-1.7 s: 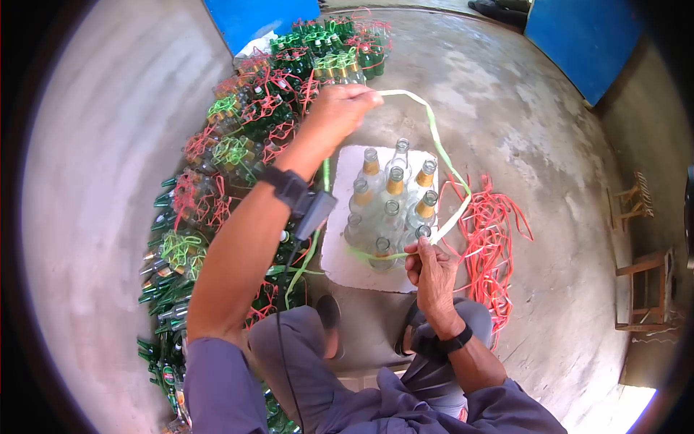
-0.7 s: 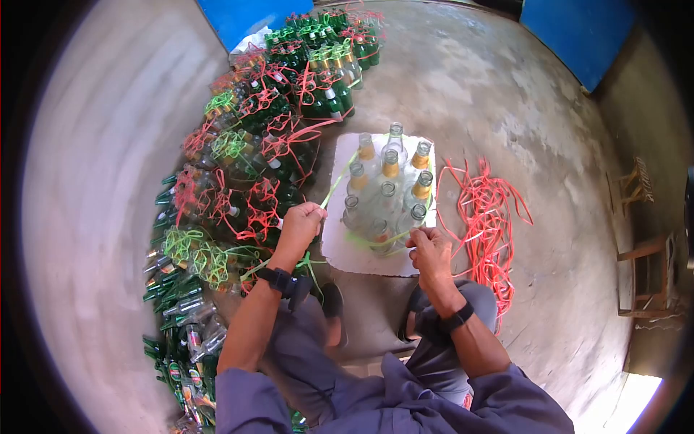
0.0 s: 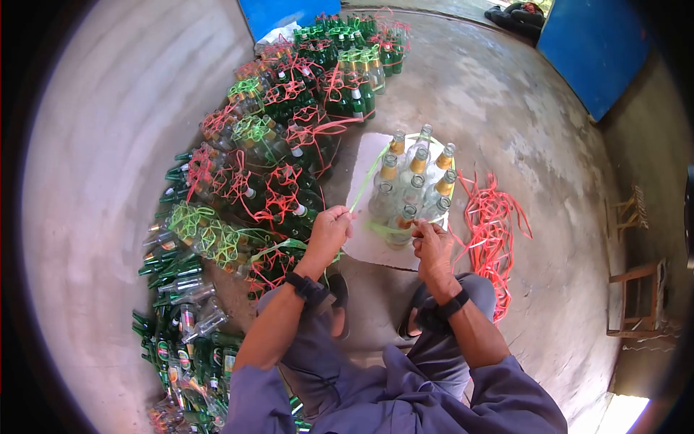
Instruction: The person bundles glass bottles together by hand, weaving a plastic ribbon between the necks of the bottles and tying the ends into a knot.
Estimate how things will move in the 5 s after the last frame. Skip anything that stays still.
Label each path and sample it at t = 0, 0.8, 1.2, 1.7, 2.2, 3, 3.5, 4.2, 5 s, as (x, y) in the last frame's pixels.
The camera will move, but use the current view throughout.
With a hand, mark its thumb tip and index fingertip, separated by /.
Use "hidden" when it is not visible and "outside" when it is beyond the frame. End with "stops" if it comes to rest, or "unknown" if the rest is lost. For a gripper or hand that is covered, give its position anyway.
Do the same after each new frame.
light green plastic ribbon: (369, 177) (388, 121) (401, 53) (292, 156) (352, 231) (368, 191) (372, 201) (360, 199) (360, 198)
left hand: (348, 216)/(356, 218) (354, 156)/(361, 151) (353, 108)/(365, 103) (195, 245)/(192, 226) (347, 246)/(343, 218) (370, 212)/(378, 218) (372, 222)/(376, 231) (339, 170)/(345, 181) (319, 177)/(317, 191)
right hand: (419, 220)/(416, 224) (433, 208)/(426, 203) (433, 207)/(426, 203) (402, 222)/(395, 225) (354, 208)/(347, 204) (393, 171)/(377, 171) (399, 189)/(398, 186) (379, 194)/(392, 189) (380, 195)/(400, 195)

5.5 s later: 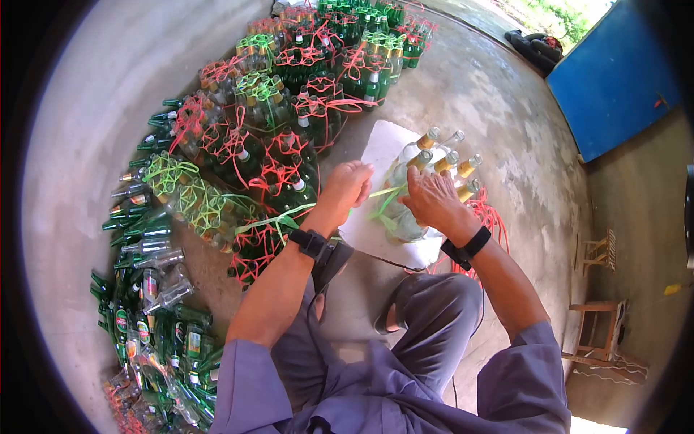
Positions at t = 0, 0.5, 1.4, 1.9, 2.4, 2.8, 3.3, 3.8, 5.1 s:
light green plastic ribbon: (387, 193) (378, 214) (396, 193) (411, 200) (391, 230) (381, 216) (441, 182) (492, 168) (411, 197)
left hand: (373, 168)/(365, 182) (438, 203)/(431, 221) (386, 165)/(376, 193) (410, 190)/(404, 209) (343, 233)/(337, 245) (229, 192)/(218, 212) (370, 149)/(363, 159) (459, 121)/(447, 124) (393, 255)/(392, 264)
right hand: (404, 198)/(416, 179) (402, 197)/(417, 176) (408, 194)/(416, 178) (398, 216)/(401, 187) (419, 240)/(419, 235) (450, 233)/(439, 230) (486, 225)/(472, 226) (491, 215)/(476, 221) (423, 231)/(410, 235)

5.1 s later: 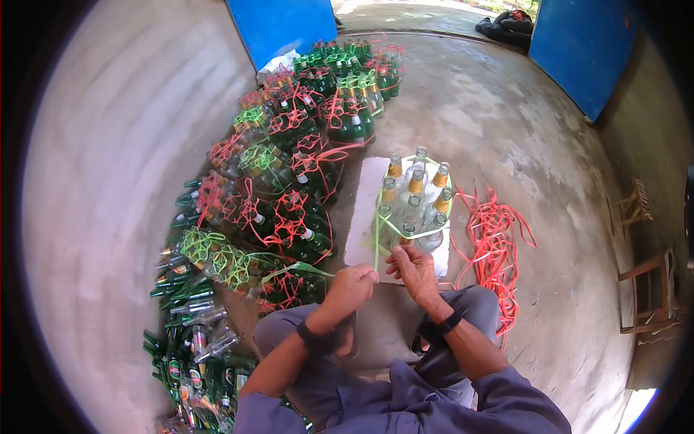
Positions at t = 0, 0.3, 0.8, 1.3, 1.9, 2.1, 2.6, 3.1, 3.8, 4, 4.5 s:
light green plastic ribbon: (378, 221) (379, 222) (394, 227) (415, 235) (416, 232) (417, 234) (388, 232) (381, 237) (378, 239) (377, 241) (383, 236)
left hand: (373, 275)/(375, 284) (379, 283)/(381, 292) (389, 247)/(384, 218) (408, 247)/(404, 217) (417, 241)/(406, 220) (418, 242)/(406, 221) (386, 255)/(381, 236) (378, 246)/(380, 249) (369, 247)/(369, 248) (363, 243)/(364, 244) (373, 245)/(372, 247)
right hand: (397, 248)/(390, 255) (380, 262)/(377, 242) (383, 267)/(378, 252) (368, 283)/(360, 270) (376, 280)/(371, 271) (387, 275)/(384, 279) (386, 275)/(382, 287) (381, 285)/(376, 290) (390, 257)/(396, 262) stops

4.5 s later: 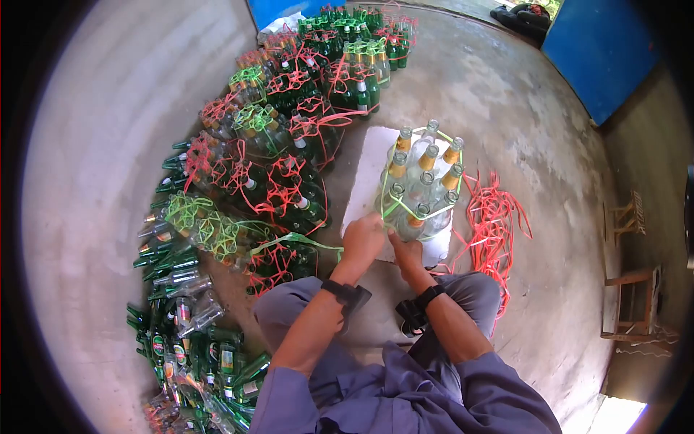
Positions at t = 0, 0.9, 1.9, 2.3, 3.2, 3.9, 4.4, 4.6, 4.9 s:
light green plastic ribbon: (387, 212) (375, 209) (376, 213) (380, 212) (384, 206) (383, 203) (389, 198) (393, 183) (408, 208)
left hand: (378, 221)/(377, 224) (370, 221)/(370, 223) (371, 216)/(376, 209) (374, 218)/(377, 206) (399, 228)/(406, 236) (404, 234)/(415, 234) (399, 235)/(400, 232) (385, 215)/(390, 199) (389, 204)/(403, 196)
right hand: (390, 232)/(393, 240) (384, 190)/(395, 186) (379, 183)/(392, 181) (385, 188)/(393, 173) (392, 192)/(395, 171) (389, 206)/(400, 207) (398, 208)/(402, 215) (404, 215)/(406, 220) (414, 213)/(417, 220)

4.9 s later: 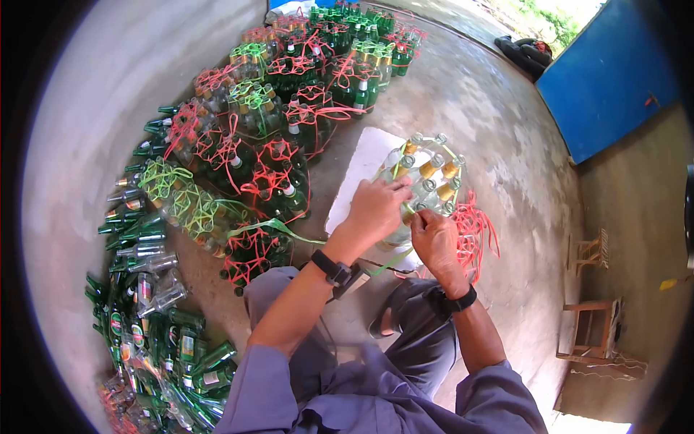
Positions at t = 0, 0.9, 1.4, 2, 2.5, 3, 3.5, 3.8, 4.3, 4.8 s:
light green plastic ribbon: (410, 210) (418, 217) (437, 216) (440, 215) (425, 212) (422, 208) stops
left hand: (394, 204)/(407, 199) (411, 203)/(414, 198) (441, 219)/(443, 203) (443, 218)/(447, 202) (432, 205)/(422, 198) (417, 186)/(420, 186) (425, 175)/(429, 175) (433, 172)/(435, 172) stops

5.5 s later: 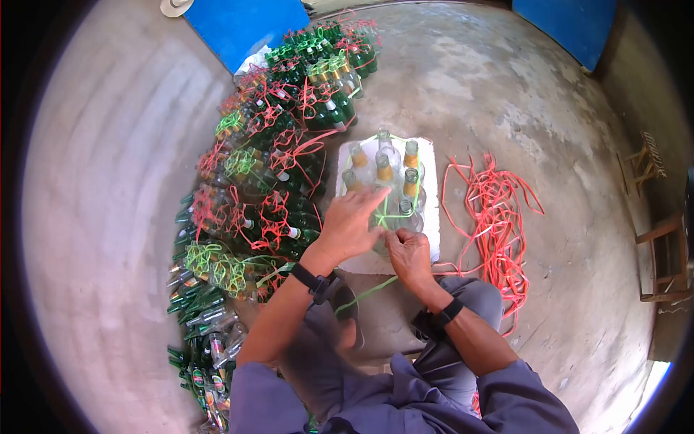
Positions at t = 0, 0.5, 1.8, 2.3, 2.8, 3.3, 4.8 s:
light green plastic ribbon: (384, 216) (383, 214) (384, 217) (386, 218) (379, 217) (391, 217) (408, 196)
left hand: (379, 230)/(388, 188) (375, 233)/(383, 189) (407, 264)/(407, 262) (408, 263)/(405, 260) (379, 258)/(374, 242) (372, 231)/(373, 195) (392, 196)/(397, 176)
right hand: (389, 233)/(390, 245) (393, 240)/(393, 252) (397, 242)/(394, 255) (395, 245)/(396, 258) (393, 243)/(402, 255) (405, 219)/(414, 224) (407, 199)/(414, 205)

